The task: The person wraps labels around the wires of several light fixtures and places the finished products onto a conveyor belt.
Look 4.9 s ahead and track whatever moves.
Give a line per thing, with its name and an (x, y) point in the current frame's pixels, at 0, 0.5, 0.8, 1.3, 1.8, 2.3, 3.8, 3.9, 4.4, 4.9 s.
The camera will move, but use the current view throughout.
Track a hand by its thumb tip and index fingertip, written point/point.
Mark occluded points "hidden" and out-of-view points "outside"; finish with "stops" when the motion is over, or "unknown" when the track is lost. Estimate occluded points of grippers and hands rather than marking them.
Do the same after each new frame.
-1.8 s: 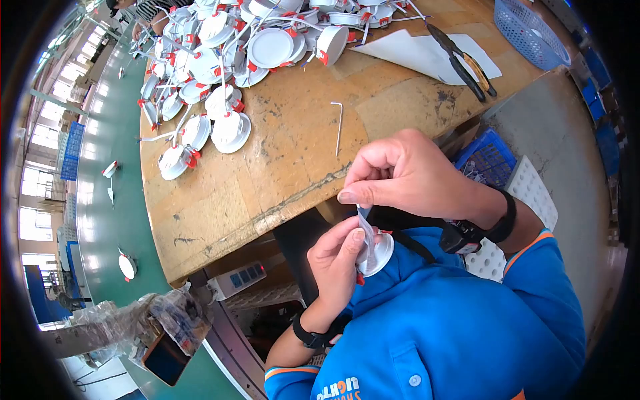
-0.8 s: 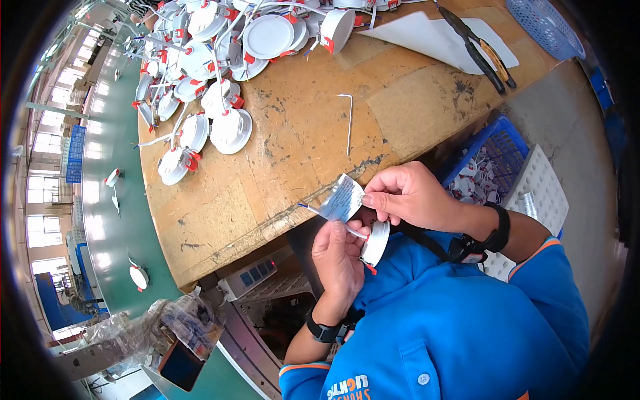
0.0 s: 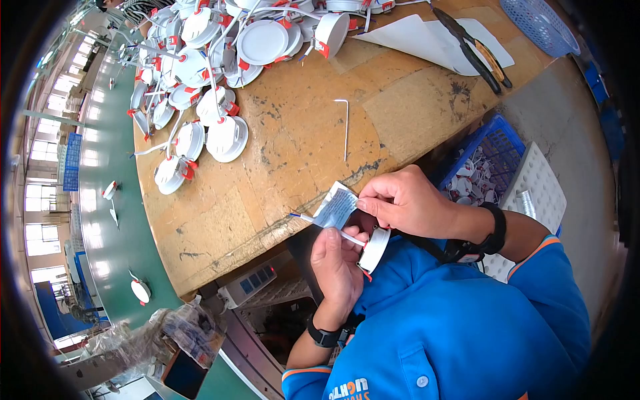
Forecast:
white round downlight with red clips and wire: (374, 250) (374, 250) (374, 251) (374, 251) (373, 251) (372, 250) (378, 261) (379, 261) (386, 263) (388, 259)
silver printed label: (335, 206) (335, 207) (336, 208) (336, 208) (336, 208) (336, 208) (342, 222) (339, 221) (350, 230) (352, 231)
left hand: (326, 231)/(342, 227) (327, 231)/(342, 227) (326, 231)/(343, 226) (327, 232)/(343, 228) (328, 233)/(341, 228) (326, 233)/(339, 227) (322, 243)/(345, 237) (320, 243)/(341, 236) (334, 244)/(357, 238) (340, 252)/(354, 237)
right hand: (364, 205)/(366, 208) (365, 203)/(370, 204) (365, 201)/(372, 204) (365, 203)/(374, 204) (364, 202)/(373, 203) (364, 201)/(372, 202) (381, 242)/(394, 220) (390, 235)/(407, 212) (378, 242)/(377, 218) (377, 236)/(378, 217)

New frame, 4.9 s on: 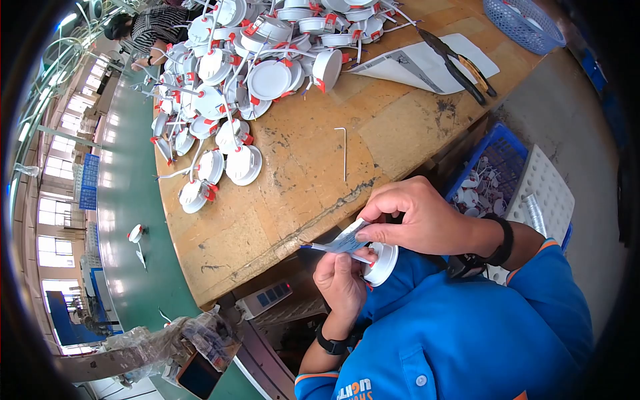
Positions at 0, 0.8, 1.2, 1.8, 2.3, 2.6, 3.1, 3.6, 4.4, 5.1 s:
white round downlight with red clips and wire: (381, 263) (326, 252) (302, 233) (321, 243) (326, 240) (331, 229) (332, 218) (340, 210) (332, 200) (348, 199)
silver printed label: (347, 238) (337, 233) (311, 196) (316, 202) (322, 205) (312, 204) (305, 190) (290, 181) (278, 173) (305, 175)
left hand: (338, 257)/(351, 245) (314, 257)/(309, 259) (340, 238)/(321, 243) (321, 229)/(315, 183) (316, 214)/(324, 204) (318, 214)/(311, 182) (324, 193)/(326, 181) (304, 179)/(308, 173) (291, 173)/(290, 168) (312, 178)/(317, 171)
right hand: (365, 241)/(366, 225) (365, 270)/(346, 230) (330, 234)/(330, 220) (293, 167)/(325, 181) (304, 181)/(332, 193) (291, 179)/(314, 193) (286, 167)/(308, 179) (284, 151)/(288, 147) (311, 181)/(313, 175) (299, 161)/(320, 151)

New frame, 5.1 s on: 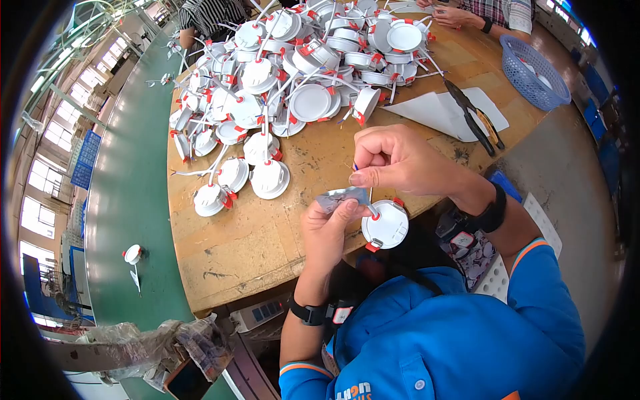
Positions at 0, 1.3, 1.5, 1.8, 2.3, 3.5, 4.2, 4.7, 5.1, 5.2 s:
white round downlight with red clips and wire: (385, 224) (384, 232) (384, 232) (385, 232) (381, 243) (376, 252) (366, 254) (367, 243) (364, 252) (356, 242)
silver printed label: (344, 198) (353, 208) (347, 211) (348, 211) (351, 217) (350, 217) (348, 215) (350, 206) (332, 205) (327, 200)
left hand: (351, 202)/(354, 196) (336, 211)/(337, 202) (355, 214)/(351, 194) (359, 213)/(358, 203) (355, 215)/(356, 208) (367, 221)/(367, 222) (362, 222)/(367, 214) (368, 210)/(371, 203) (351, 212)/(352, 205) (343, 204)/(344, 198)
right hand: (354, 184)/(372, 179) (351, 195)/(368, 189) (351, 198)/(368, 192) (351, 203)/(366, 196) (351, 205)/(368, 199) (362, 202)/(380, 199) (367, 193)/(376, 192) (363, 201)/(364, 186) (356, 119)/(355, 118) (344, 142)/(346, 140)

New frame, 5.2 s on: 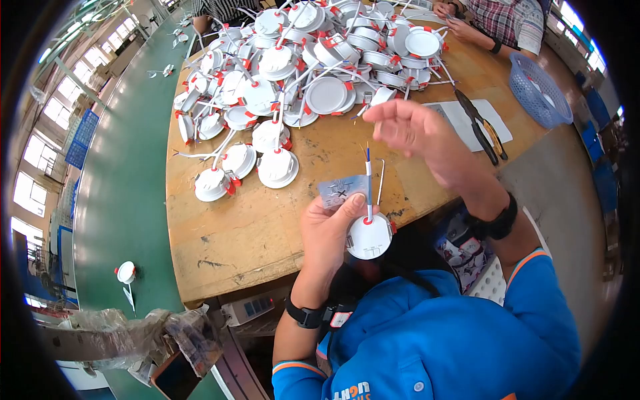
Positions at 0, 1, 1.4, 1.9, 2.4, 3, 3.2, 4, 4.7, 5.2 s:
white round downlight with red clips and wire: (369, 236) (373, 217) (361, 221) (371, 216) (356, 225) (368, 241) (364, 241) (357, 294) outside outside
silver printed label: (343, 191) (353, 170) (345, 175) (344, 170) (326, 180) (363, 188) (356, 186) (308, 308) outside outside
left hand: (359, 196)/(360, 191) (344, 187)/(349, 174) (334, 189)/(342, 189) (320, 199)/(317, 196) (333, 207)/(330, 207) (348, 219)/(347, 219) (343, 221)/(339, 218) (350, 267)/(345, 268) outside outside
right hand: (373, 131)/(372, 131) (380, 133)/(386, 143) (381, 137)/(384, 146) (365, 141)/(376, 149) (332, 171)/(326, 130) (345, 209)/(341, 202) (339, 205)/(335, 195) (348, 238)/(359, 229) (265, 303)/(279, 296) (279, 244)/(291, 241)

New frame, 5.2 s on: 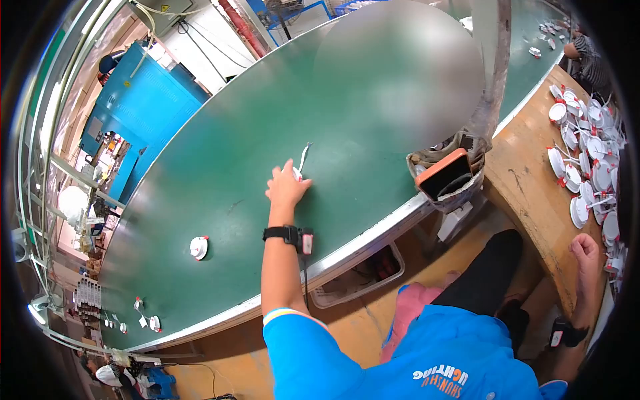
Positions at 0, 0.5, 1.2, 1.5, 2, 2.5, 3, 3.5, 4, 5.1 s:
silver printed label: (328, 254) (337, 318) hidden hidden hidden hidden hidden hidden hidden hidden
white round downlight with red clips and wire: (295, 176) (453, 307) (588, 284) (589, 270) (582, 281) (577, 281) (580, 282) (576, 269) stops
left hand: (305, 182)/(283, 162) (468, 320)/(487, 282) (600, 278)/(592, 280) (588, 263)/(601, 239) (590, 273)/(591, 273) (589, 267)/(589, 266) (596, 261)/(595, 262) (591, 240)/(592, 237) unknown
right hand: (574, 242)/(575, 248) (551, 309)/(550, 295) unknown

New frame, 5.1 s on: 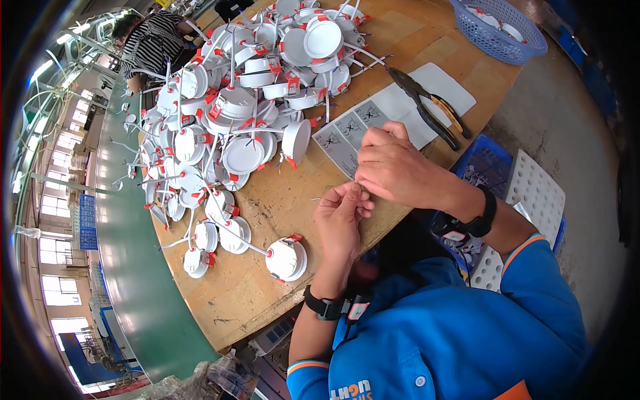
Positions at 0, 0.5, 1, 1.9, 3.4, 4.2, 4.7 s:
white round downlight with red clips and wire: (286, 259) (286, 259) (286, 259) (286, 259) (286, 259) (344, 323) (390, 320)
white label backing sheet: (392, 122) (392, 123) (390, 124) (378, 140) stops
silver printed label: (337, 150) (336, 150) (336, 150) hidden (262, 285) (325, 378) (354, 315)
left hand: (353, 185)/(360, 185) (353, 185)/(360, 186) (355, 186)/(360, 187) (352, 199)/(350, 190) (284, 289)/(281, 272) (325, 302)/(320, 287) (374, 306)/(368, 291)
right hand: (365, 182)/(374, 182) (366, 185)/(370, 178) (368, 183)/(373, 182) (346, 12)/(361, 10) (301, 284)/(300, 281) (323, 358)/(322, 348) (368, 301)/(372, 294)

